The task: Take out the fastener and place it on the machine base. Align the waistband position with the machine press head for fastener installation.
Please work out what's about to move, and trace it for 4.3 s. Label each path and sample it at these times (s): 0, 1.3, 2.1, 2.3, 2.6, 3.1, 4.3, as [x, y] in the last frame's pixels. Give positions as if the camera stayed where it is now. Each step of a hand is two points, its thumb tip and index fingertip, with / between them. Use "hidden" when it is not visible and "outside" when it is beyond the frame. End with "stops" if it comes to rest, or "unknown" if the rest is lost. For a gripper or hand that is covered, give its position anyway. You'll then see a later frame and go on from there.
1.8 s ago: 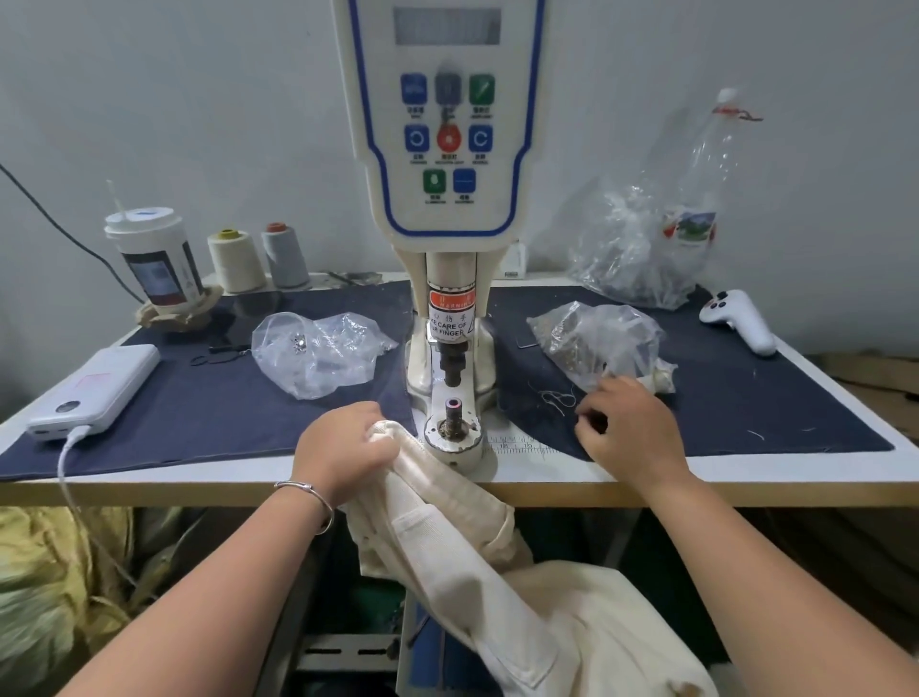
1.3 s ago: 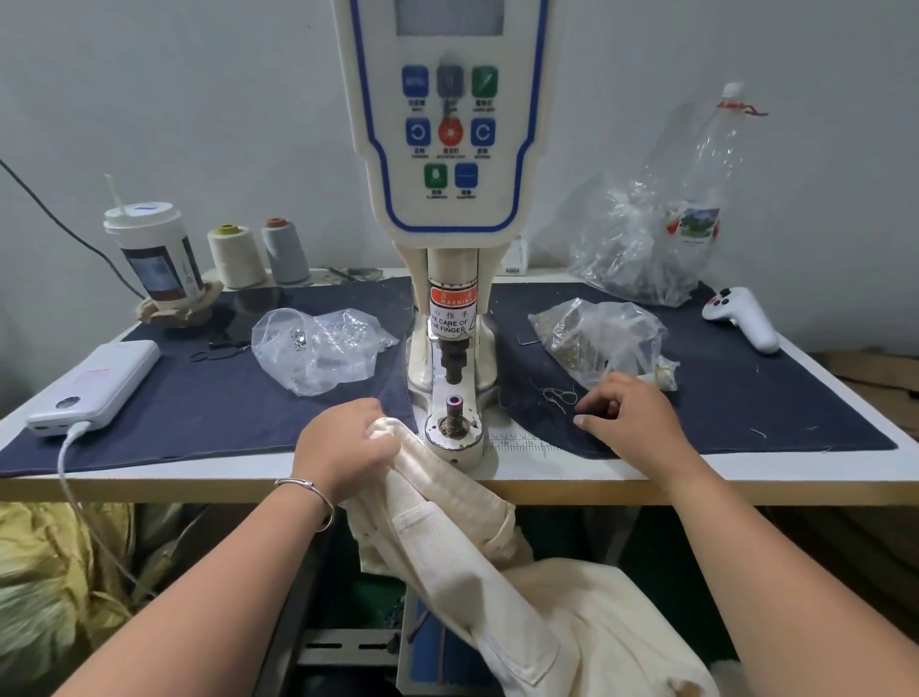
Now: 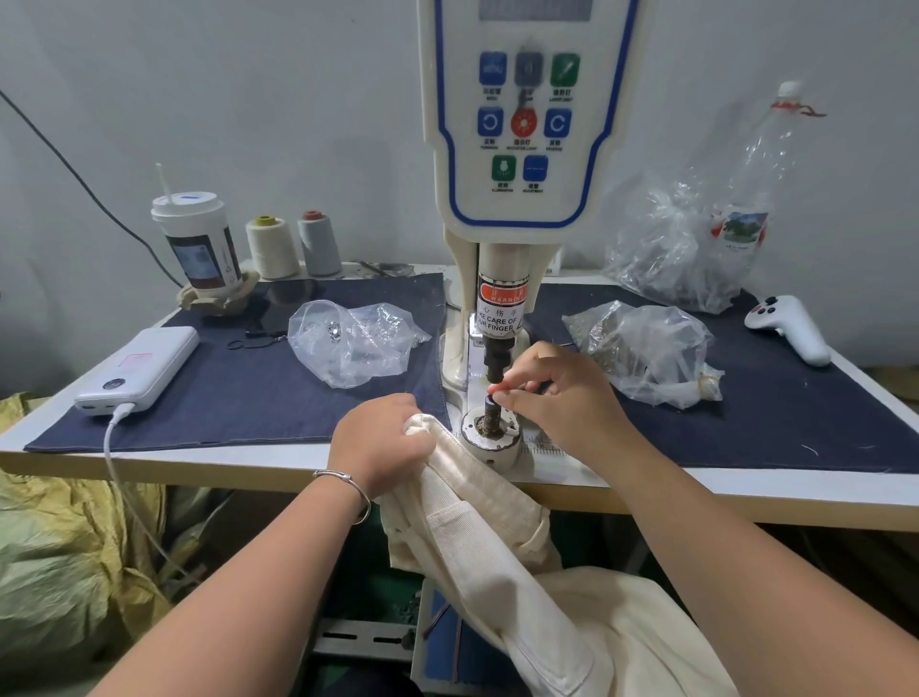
cream pants: [524, 589] [591, 600] [569, 521] [565, 516] [557, 510] [552, 505] [545, 523]
left hand: [419, 437]/[402, 442] [508, 473]/[512, 457] [439, 379]/[464, 393] [440, 367]/[460, 385] [458, 358]/[435, 396] [455, 353]/[438, 392] [448, 383]/[427, 422]
right hand: [494, 393]/[498, 390] [629, 521]/[579, 491] [541, 371]/[526, 383] [543, 357]/[536, 377] [549, 348]/[594, 385] [538, 339]/[548, 371] [582, 366]/[586, 383]

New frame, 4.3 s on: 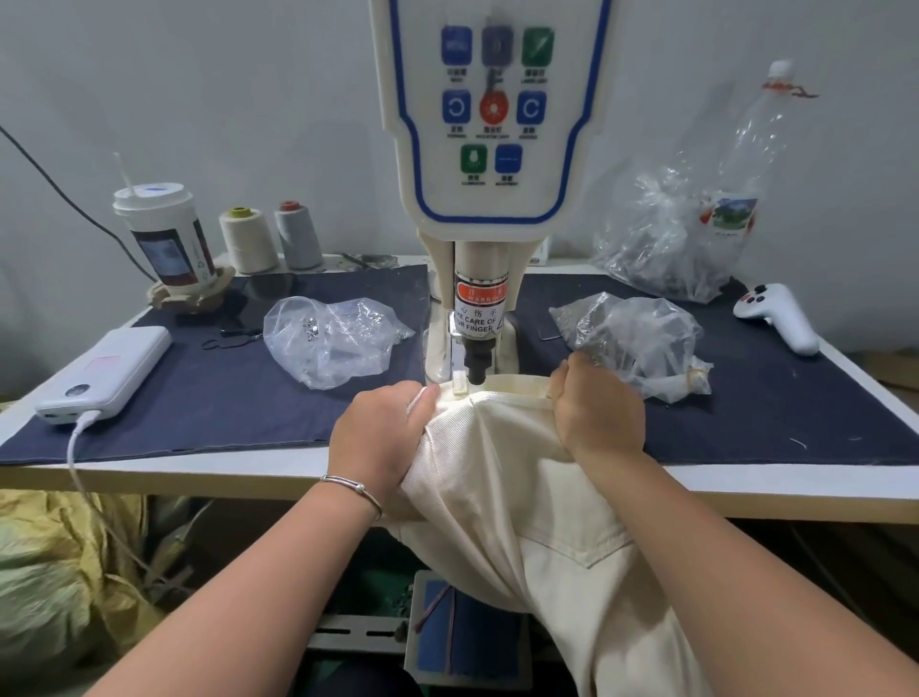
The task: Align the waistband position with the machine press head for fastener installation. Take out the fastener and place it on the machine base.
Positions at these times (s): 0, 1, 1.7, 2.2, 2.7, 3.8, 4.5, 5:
cream pants: [531, 525] [526, 514] [538, 518] [547, 571] [579, 667] [513, 612] [492, 575] [487, 584]
small metal fastener: hidden hidden [459, 410] [445, 537] hidden hidden hidden hidden
left hand: [430, 383]/[408, 424] [427, 380]/[413, 423] [408, 355]/[391, 400] [411, 423]/[420, 459] [495, 567]/[516, 564] [459, 450]/[449, 473] [410, 430]/[393, 439] [410, 430]/[391, 440]
right hand: [568, 362]/[572, 379] [570, 361]/[576, 383] [580, 323]/[575, 348] [531, 423]/[508, 440] [589, 588]/[537, 523] [667, 372]/[638, 366] [626, 379]/[646, 360] [660, 359]/[655, 366]

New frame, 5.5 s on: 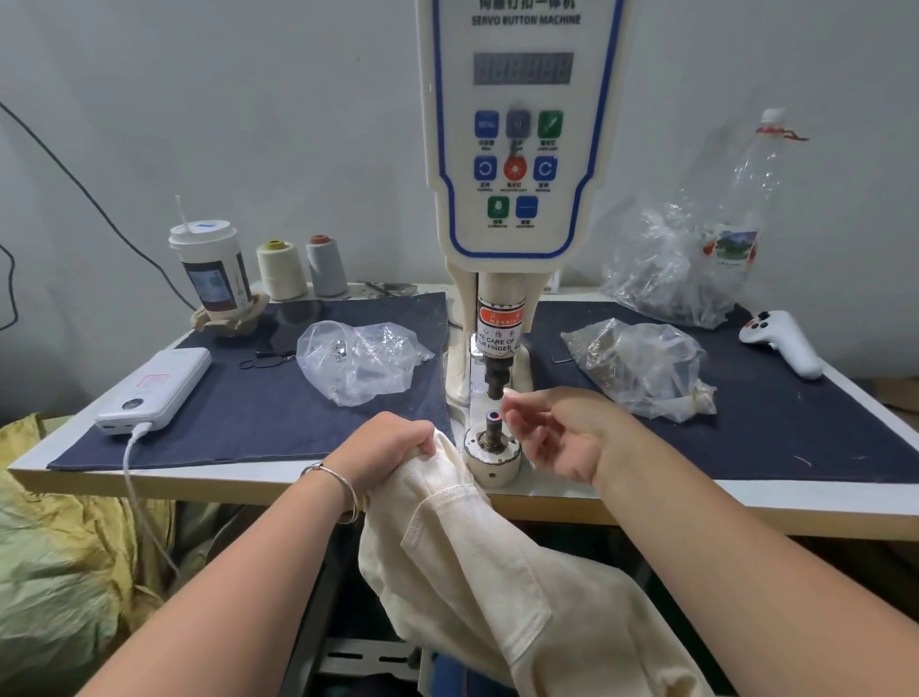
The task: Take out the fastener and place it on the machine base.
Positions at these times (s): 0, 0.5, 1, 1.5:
cream pants: [510, 596] [514, 596] [497, 591] [491, 594]
right hand: [497, 404]/[499, 410] [494, 401]/[491, 409] [507, 395]/[492, 395] [513, 402]/[490, 394]

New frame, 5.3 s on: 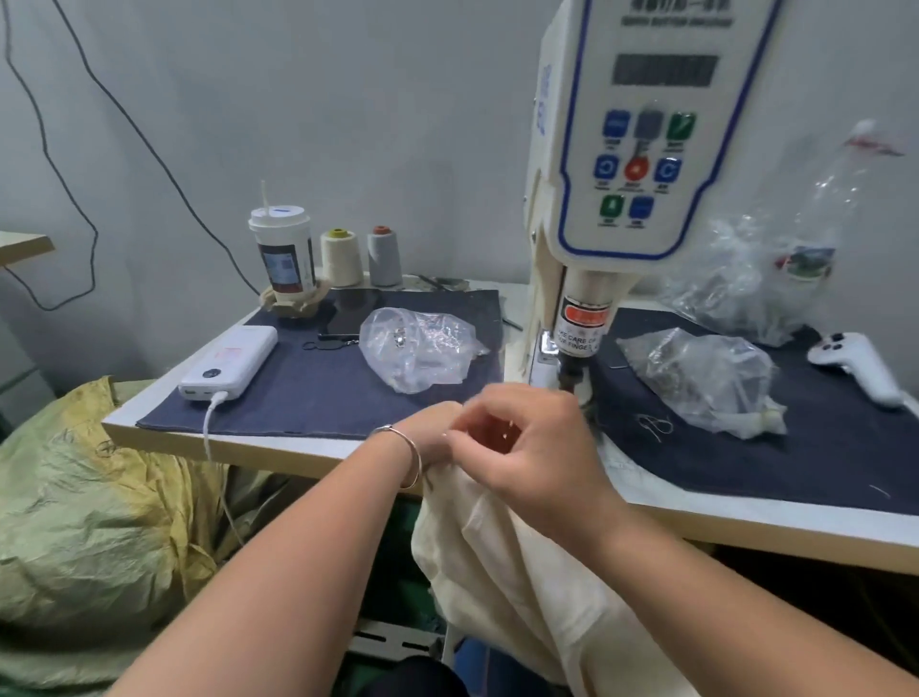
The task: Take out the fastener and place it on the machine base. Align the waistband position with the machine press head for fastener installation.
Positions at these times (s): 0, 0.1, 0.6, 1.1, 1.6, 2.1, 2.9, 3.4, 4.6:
cream pants: [531, 596] [557, 592] [569, 586] [566, 588] [568, 592] [579, 604] [683, 624] [625, 571] [607, 548]
small metal fastener: hidden hidden hidden hidden hidden hidden [516, 621] [499, 555] hidden
small metal fastener: [445, 435] [550, 440] [567, 405] [567, 406] [564, 408] [565, 416] hidden hidden hidden
left hand: [480, 436]/[477, 440] [496, 434]/[488, 452] [499, 429]/[499, 449] [500, 430]/[494, 449] [499, 428]/[493, 448] [502, 449]/[503, 459] [565, 552]/[598, 543] [541, 415]/[553, 450] [525, 395]/[490, 424]
right hand: [456, 433]/[453, 443] [556, 448]/[554, 456] [559, 401]/[576, 406] [560, 409]/[578, 406] [561, 413]/[574, 412] [602, 440]/[605, 448] [734, 540]/[660, 489] [622, 423]/[590, 436] [607, 379]/[621, 417]

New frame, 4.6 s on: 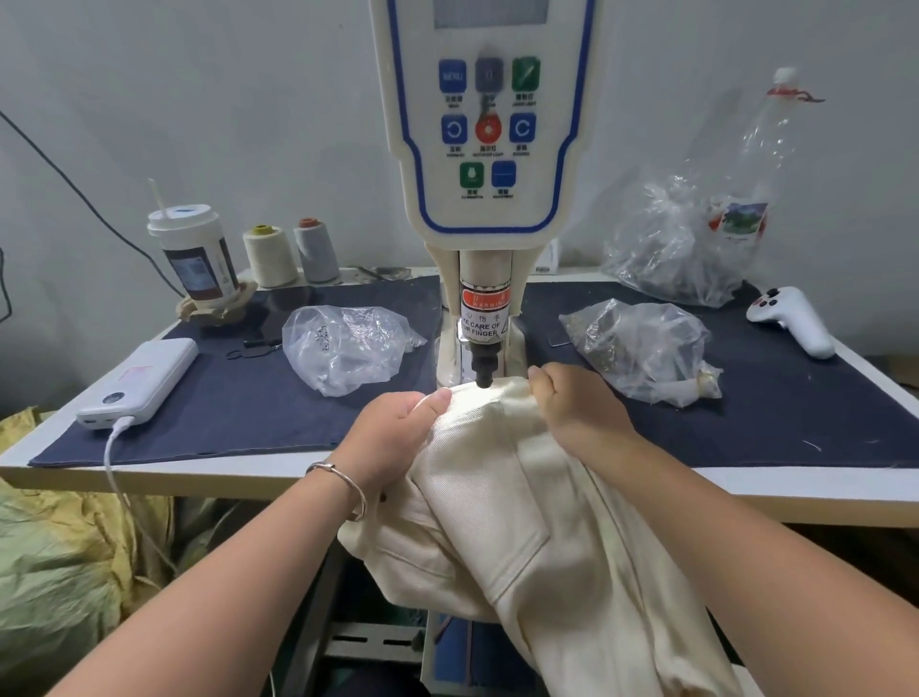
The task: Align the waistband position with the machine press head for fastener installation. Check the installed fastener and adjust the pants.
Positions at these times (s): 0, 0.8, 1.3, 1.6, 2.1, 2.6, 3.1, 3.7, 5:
cream pants: [538, 539] [527, 536] [521, 534] [514, 529] [511, 525] [510, 526] [510, 526] [532, 529] outside
small metal fastener cap: hidden hidden hidden hidden hidden hidden [485, 402] [502, 423] hidden
left hand: [447, 388]/[409, 423] [437, 396]/[404, 428] [438, 396]/[413, 436] [435, 395]/[407, 437] [434, 397]/[401, 433] [434, 396]/[402, 434] [433, 394]/[403, 433] [459, 409]/[410, 438] outside
right hand: [534, 361]/[548, 400] [527, 378]/[544, 404] [535, 386]/[553, 408] [535, 385]/[553, 405] [535, 384]/[552, 406] [535, 385]/[553, 407] [533, 382]/[552, 406] [548, 377]/[566, 394] unknown

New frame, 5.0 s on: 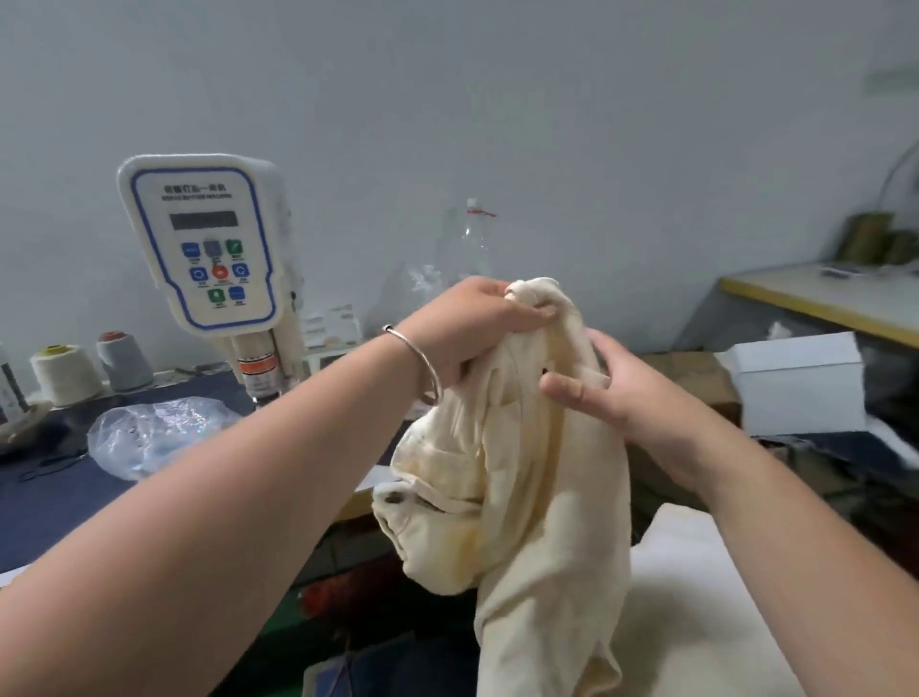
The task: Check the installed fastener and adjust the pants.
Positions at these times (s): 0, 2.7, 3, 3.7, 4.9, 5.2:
cream pants: [531, 474] hidden outside outside outside outside

